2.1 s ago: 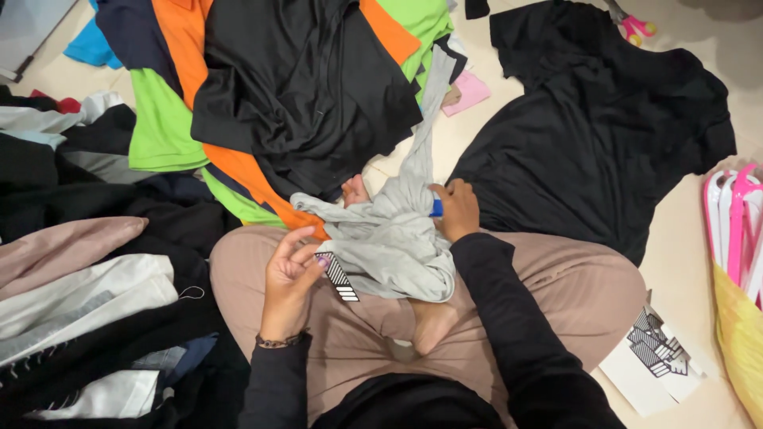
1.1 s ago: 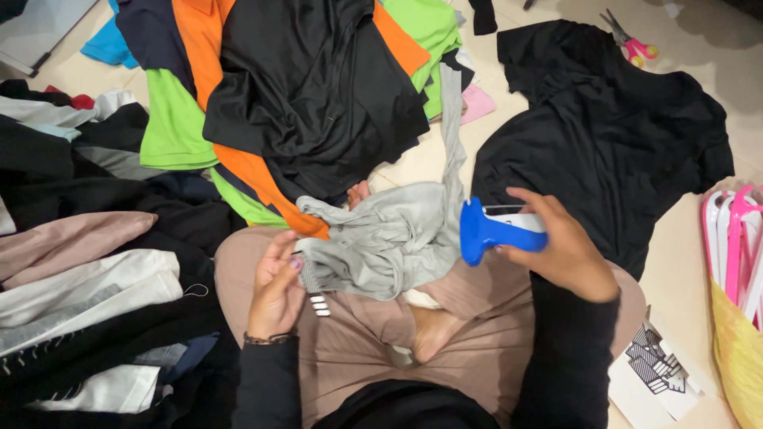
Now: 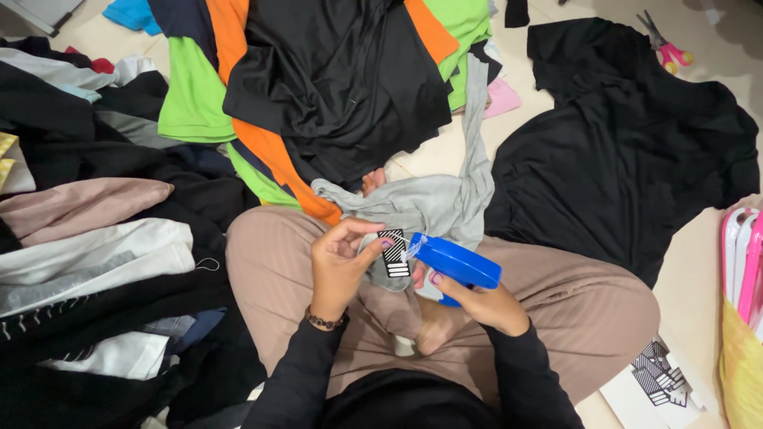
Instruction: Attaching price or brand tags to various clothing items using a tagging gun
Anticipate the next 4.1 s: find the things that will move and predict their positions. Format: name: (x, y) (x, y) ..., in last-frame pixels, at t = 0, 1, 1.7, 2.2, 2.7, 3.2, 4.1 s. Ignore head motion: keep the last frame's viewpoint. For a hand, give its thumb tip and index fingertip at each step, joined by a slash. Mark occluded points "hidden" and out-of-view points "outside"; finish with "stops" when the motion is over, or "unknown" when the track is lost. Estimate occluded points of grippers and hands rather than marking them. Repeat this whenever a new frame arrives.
gray long-sleeve shirt: (429, 212) (432, 211) (427, 209) (425, 208) (426, 208) (422, 209) (409, 228)
blue tagging gun: (455, 265) (457, 261) (457, 262) (455, 261) (449, 263) (448, 272) (490, 248)
black-and-white striped tag: (395, 253) (404, 252) (402, 249) hidden hidden hidden (360, 212)
left hand: (392, 240)/(382, 223) (386, 242)/(383, 207) (391, 243)/(390, 218) (400, 249)/(404, 237) (397, 249)/(393, 241) (400, 261)/(392, 257) (333, 226)/(332, 212)
right hand: (409, 271)/(409, 270) (412, 270)/(413, 266) (416, 270)/(418, 271) (413, 281)/(411, 290) (402, 275)/(398, 277) (398, 281)/(407, 291) (466, 259)/(467, 243)

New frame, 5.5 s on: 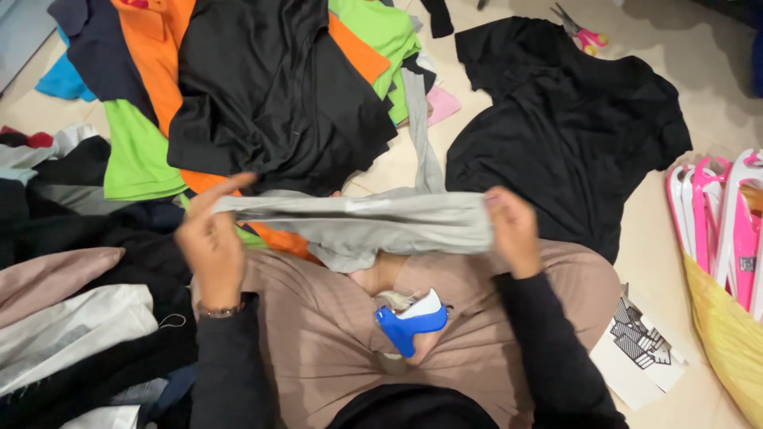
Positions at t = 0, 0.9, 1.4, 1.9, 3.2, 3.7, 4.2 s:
gray long-sleeve shirt: (364, 224) (574, 201) (551, 199) (545, 157) (531, 154) (560, 116) (557, 125)
left hand: (225, 206)/(249, 183) (426, 131)/(441, 89) (468, 108)/(474, 110) (511, 138)/(477, 128) (524, 84)/(513, 94) (559, 38)/outside (478, 156)/(468, 161)
right hand: (492, 201)/(485, 196) outside (714, 211)/(707, 208) (619, 163)/(620, 172) (635, 132)/(634, 135) (662, 107)/(722, 87) (549, 194)/(543, 204)

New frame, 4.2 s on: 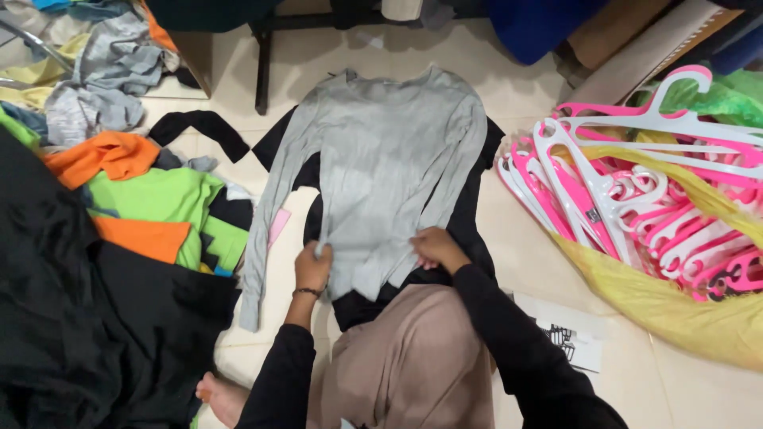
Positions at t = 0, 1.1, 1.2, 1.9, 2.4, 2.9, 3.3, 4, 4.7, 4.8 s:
gray long-sleeve shirt: (381, 179) (396, 187) (400, 185) (390, 211) (378, 205) stops
black T-shirt with white logo: (83, 316) (83, 316) (83, 316) (83, 316) (83, 316) (83, 316) (83, 316) (129, 364) (211, 403) (217, 397)
left hand: (329, 246)/(325, 251) (401, 292)/(394, 290) (393, 279)/(393, 280) (335, 315)/(337, 294) (309, 344)/(316, 322) outside/(130, 418) (95, 409)/(41, 412) outside outside outside
right hand: (411, 241)/(413, 250) (444, 270)/(452, 272) (458, 265)/(461, 264) (460, 290)/(461, 276) (406, 282)/(406, 268) (228, 325)/(214, 314) (187, 361)/(175, 354) outside (251, 394)/(244, 397) (242, 395)/(237, 395)

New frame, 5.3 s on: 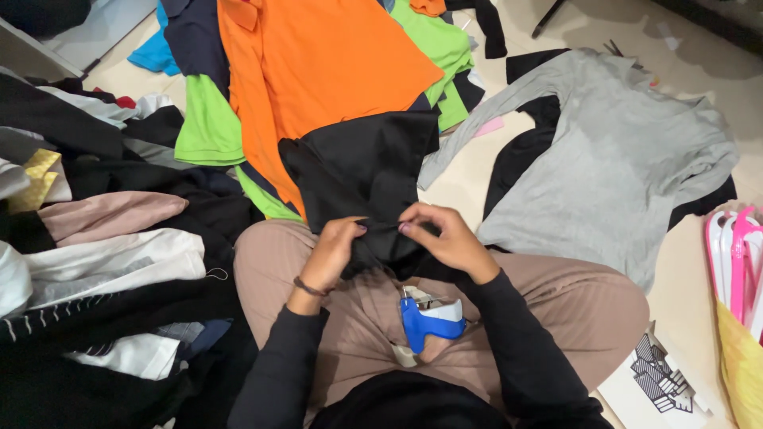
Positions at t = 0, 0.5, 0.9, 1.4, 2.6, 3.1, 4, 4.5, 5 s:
black T-shirt with white logo: (370, 191) (377, 189) (379, 190) (381, 193) (381, 182) (388, 182) (488, 230) (498, 229) (475, 218)
black-and-white striped tag: hidden hidden hidden hidden hidden hidden (661, 359) (646, 351) (673, 352)
left hand: (363, 227)/(375, 219) (362, 238)/(370, 231) (378, 224)/(390, 217) (364, 217)/(369, 215) (400, 235)/(406, 236) (410, 233)/(416, 225) (600, 304)/(608, 299) (602, 315)/(609, 304) (575, 282)/(587, 276)
right hand: (403, 227)/(396, 218) (422, 187)/(417, 187) (421, 191)/(417, 188) (425, 345)/(415, 298) (413, 254)/(420, 243) (450, 248)/(444, 254) (678, 388)/(686, 383) (639, 359)/(651, 353) (668, 356)/(680, 358)

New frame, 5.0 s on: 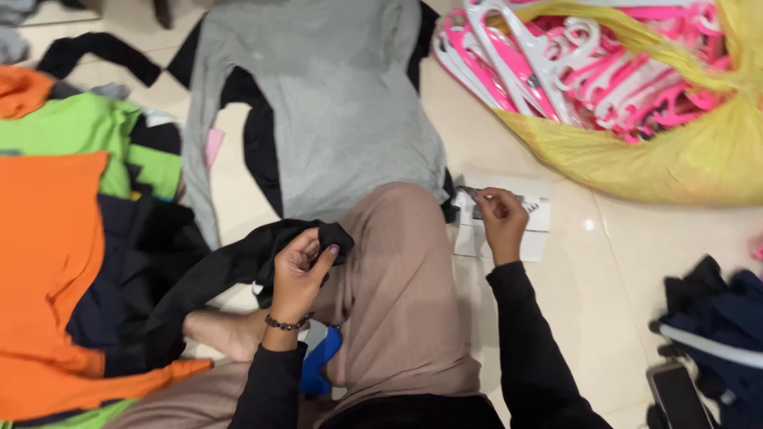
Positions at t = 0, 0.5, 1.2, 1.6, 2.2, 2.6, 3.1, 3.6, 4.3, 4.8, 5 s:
blue tagging gun: (318, 360) (318, 360) (318, 360) (306, 363) (197, 367) (205, 348) (170, 374) (168, 377) (154, 398) (161, 390) (185, 372)
black T-shirt with white logo: (221, 274) (175, 316) (102, 367) (89, 378) (21, 417) (19, 418) (2, 421) (1, 423) (10, 420) (2, 422) (14, 415)
black-and-white striped tag: (473, 195) (253, 280) (109, 406) (95, 415) outside outside outside outside outside hidden hidden
left hand: (338, 245)/(341, 232) (190, 316)/(177, 297) (81, 410)/(59, 403) (64, 418)/(50, 419) outside outside outside/(13, 425) outside outside/(58, 397) outside/(86, 428) outside/(85, 411)
right hand: (476, 199)/(481, 194) (257, 277)/(258, 265) (210, 400)/(206, 392) (318, 364)/(280, 356) outside (151, 412)/(178, 399) outside outside outside outside outside/(144, 417)

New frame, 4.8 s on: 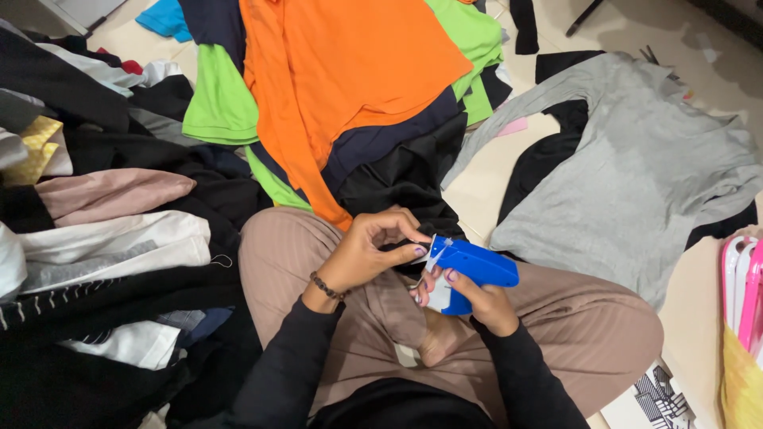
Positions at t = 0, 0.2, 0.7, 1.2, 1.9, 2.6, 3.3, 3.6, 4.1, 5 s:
blue tagging gun: (470, 267) (468, 268) (466, 268) (463, 270) (458, 269) (423, 324) (428, 325) (428, 325) (428, 325) hidden
black T-shirt with white logo: (405, 185) (402, 185) (401, 185) (401, 186) (398, 190) (420, 220) (421, 221) (440, 209) (602, 255) (640, 188)
left hand: (427, 250)/(429, 240) (425, 248)/(427, 227) (421, 250)/(417, 240) (419, 252)/(420, 246) (414, 252)/(413, 242) (367, 223)/(367, 194) (389, 233)/(409, 237) (378, 187)/(402, 162) (515, 212)/(514, 182) (690, 58)/(680, 41)
right hand: (426, 277)/(414, 279) (420, 274)/(417, 262) (432, 275)/(417, 281) (423, 278)/(412, 292) (432, 268)/(425, 294) (432, 334)/(420, 311) (452, 264)/(458, 242) (504, 238)/(514, 223) outside outside

